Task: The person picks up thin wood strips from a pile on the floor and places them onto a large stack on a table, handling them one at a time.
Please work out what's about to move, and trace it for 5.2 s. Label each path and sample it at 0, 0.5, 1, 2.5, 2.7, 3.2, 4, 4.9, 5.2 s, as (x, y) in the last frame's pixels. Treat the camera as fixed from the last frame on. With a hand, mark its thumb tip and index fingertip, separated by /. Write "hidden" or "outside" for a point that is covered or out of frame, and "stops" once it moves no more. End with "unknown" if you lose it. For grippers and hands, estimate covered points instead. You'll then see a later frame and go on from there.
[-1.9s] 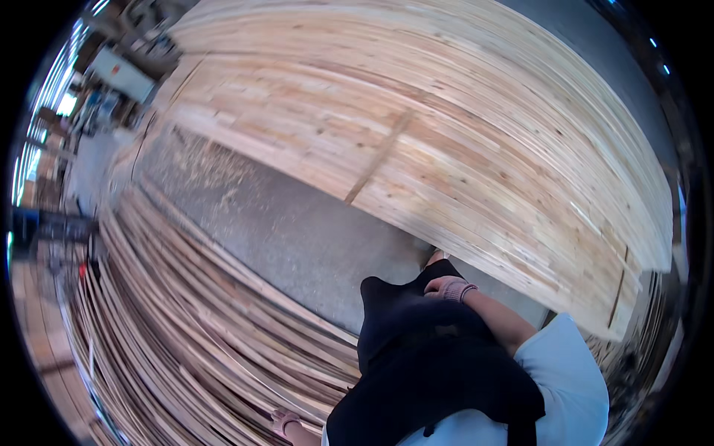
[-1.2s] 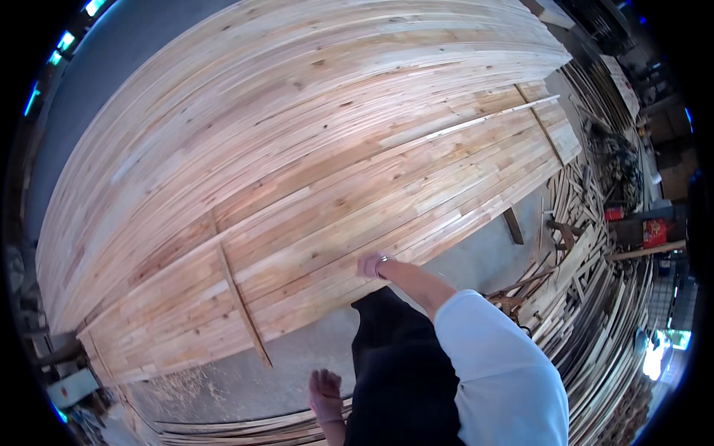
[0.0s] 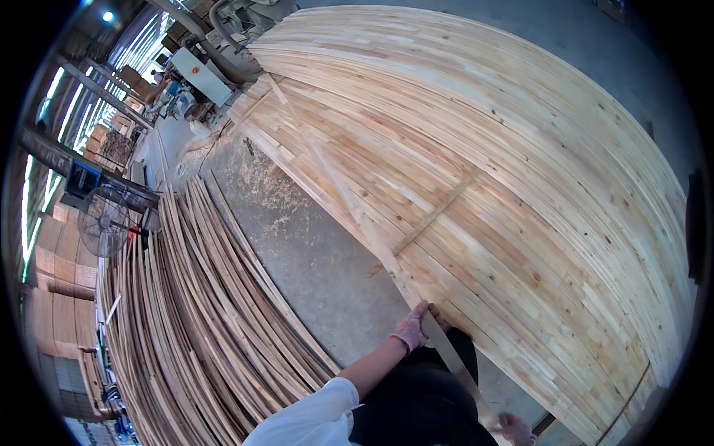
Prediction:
long pale wood strip: (399, 279) (271, 320) (285, 294) (253, 255) (252, 251) (318, 275) (243, 169) (243, 169) hidden
left hand: (426, 299)/(433, 305) (378, 324)/(382, 329) (343, 293)/(355, 291) (323, 273)/(338, 271) (364, 343)/(383, 341) (328, 271)/(332, 278) (399, 294)/(405, 307) (433, 298)/(439, 309) (434, 286)/(444, 295)
right hand: (495, 421)/(500, 416) outside (462, 423)/(479, 409) (432, 341)/(435, 354) (380, 322)/(393, 323) (418, 362)/(431, 357) (475, 345)/(481, 340) (612, 225)/(630, 210) (605, 225)/(625, 208)

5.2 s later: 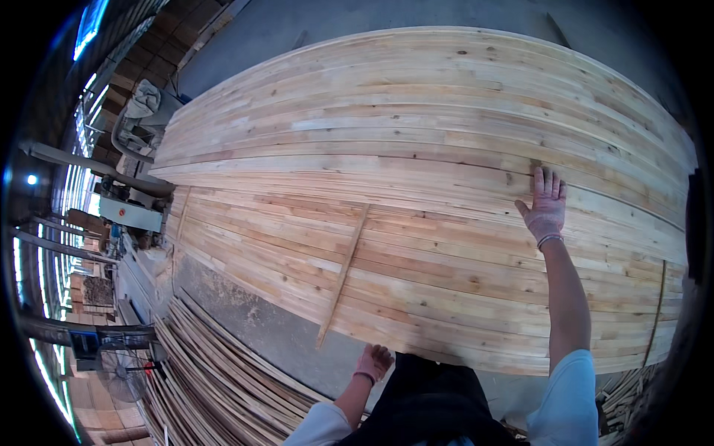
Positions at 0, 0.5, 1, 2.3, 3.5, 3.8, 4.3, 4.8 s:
bunch of wood strips: (418, 176) (437, 210) (417, 302) (360, 298) stops
long pale wood strip: hidden hidden hidden (282, 380) (245, 417) (200, 381) (239, 393) (202, 384)
left hand: (368, 343)/(378, 348) (376, 209)/(402, 199) (371, 300)/(397, 297) (321, 357)/(336, 360) (293, 388)/(305, 386) (225, 339)/(235, 337) (241, 341)/(248, 341) (284, 371)/(293, 373)
right hand: (521, 204)/(541, 169) (534, 244)/(538, 229) (494, 338)/(502, 326) (535, 424)/(540, 412) (480, 430)/(492, 421) (443, 437)/(454, 436) (300, 400)/(323, 401) (330, 403)/(344, 395)

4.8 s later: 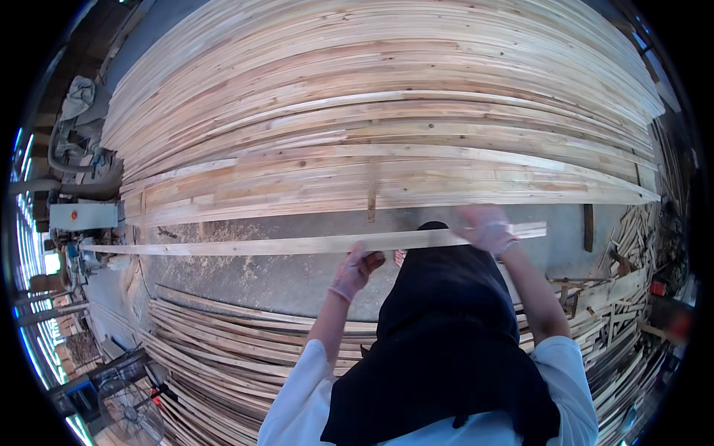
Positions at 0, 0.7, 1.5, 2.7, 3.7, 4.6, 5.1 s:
long pale wood strip: (290, 245) (210, 226) (185, 130) hidden hidden hidden hidden
long pale wood strip: hidden hidden hidden (468, 149) (450, 189) (431, 222) (444, 218)
knotty cracked wood strip: hidden hidden hidden hidden hidden (414, 243) (429, 235)
left hand: (360, 243)/(370, 243) (346, 242)/(359, 242) (432, 246)/(444, 241) (455, 248)/(464, 248) (444, 209)/(456, 209) (429, 240)/(442, 231) (465, 221)/(460, 215)
right hand: (453, 231)/(458, 218) (438, 228)/(440, 213) (523, 172)/(520, 162) (521, 148)/(515, 141) (556, 187)/(552, 181) (583, 259)/(576, 247) (589, 255)/(584, 237)

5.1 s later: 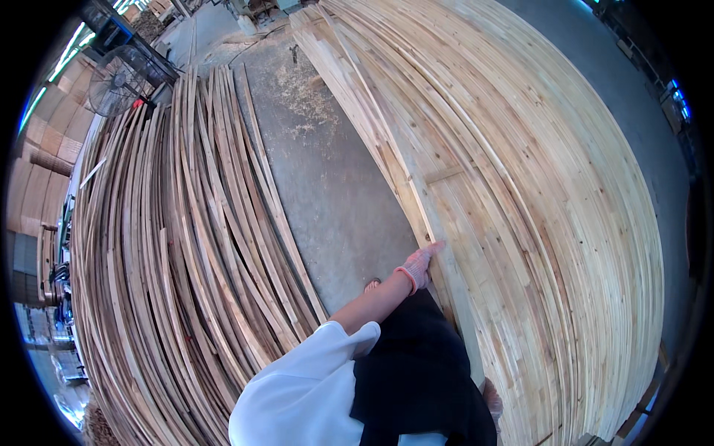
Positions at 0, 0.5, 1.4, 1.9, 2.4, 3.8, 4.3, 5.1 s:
long pale wood strip: (435, 229) (445, 255) (367, 243) (285, 211) (278, 224) (148, 240) (45, 303) hidden
knotty cracked wood strip: (416, 223) (435, 259) (348, 257) (260, 224) (254, 239) (155, 249) (60, 201) hidden
left hand: (443, 244)/(443, 244) (467, 293)/(466, 289) (376, 278)/(378, 275) (245, 206)/(258, 201) (287, 256)/(294, 259) (175, 324)/(114, 319) unknown
right hand: (468, 395)/(480, 380) (496, 426)/(501, 423) (478, 412)/(490, 406) (375, 356)/(391, 338) (308, 329)/(317, 308) (132, 423)/(112, 355) unknown

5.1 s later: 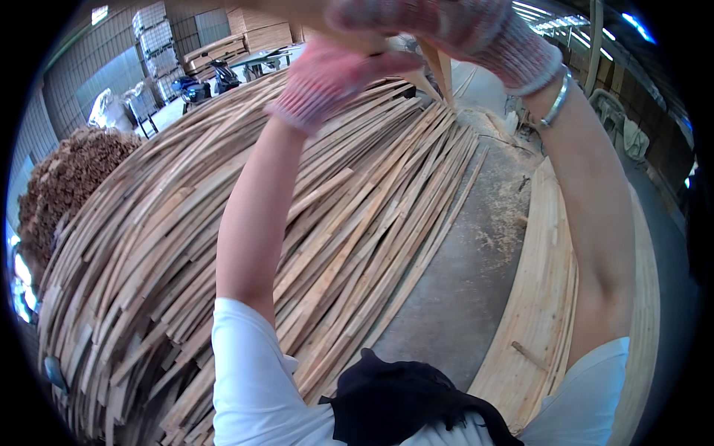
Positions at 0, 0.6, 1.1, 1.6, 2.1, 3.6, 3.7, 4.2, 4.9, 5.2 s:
long pale wood strip: (385, 54) (263, 244) (298, 265) (297, 237) (281, 283) stops
knotty cracked wood strip: (430, 45) (329, 254) (338, 271) (338, 271) (299, 254) (361, 278) (359, 279) (291, 312) (323, 341) (326, 334)
left hand: (424, 70)/(406, 38) (250, 250)/(241, 238) (282, 284)/(268, 264) (293, 334)/(299, 332) (264, 304)/(260, 292) (335, 353)/(322, 333) (331, 350)/(320, 333) (280, 338)/(270, 326) (328, 352)/(327, 355) (340, 346)/(338, 348)
right hand: outside (306, 297)/(294, 283) (303, 256)/(301, 259) (286, 229)/(286, 236) (310, 254)/(303, 254) (370, 277)/(358, 270) (366, 278)/(354, 273) (366, 308)/(361, 309) (439, 388)/(440, 390) (423, 410)/(424, 406)

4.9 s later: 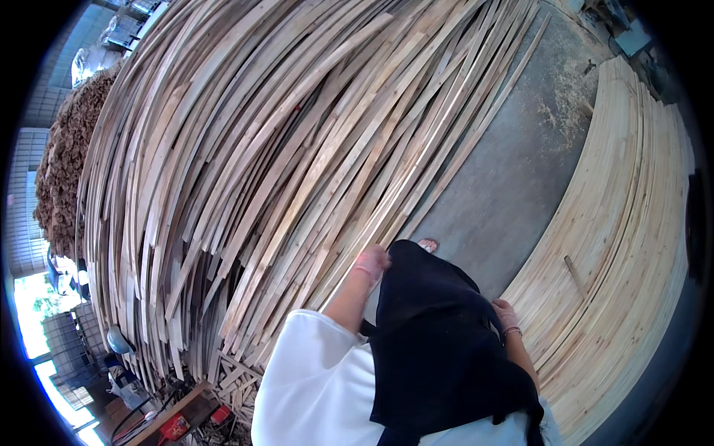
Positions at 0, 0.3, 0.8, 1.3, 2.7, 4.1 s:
long pale wood strip: hidden hidden hidden hidden (531, 342) (578, 295)
left hand: (380, 248)/(379, 251) (394, 242)/(391, 245) (415, 273)/(413, 272) (493, 307)/(495, 306) (513, 368)/(510, 368) (572, 310)/(568, 316)
right hand: (492, 303)/(492, 304) (472, 322)/(473, 315) (460, 353)/(463, 349) (420, 383)/(417, 380) (456, 415)/(455, 414) (431, 416)/(440, 419)

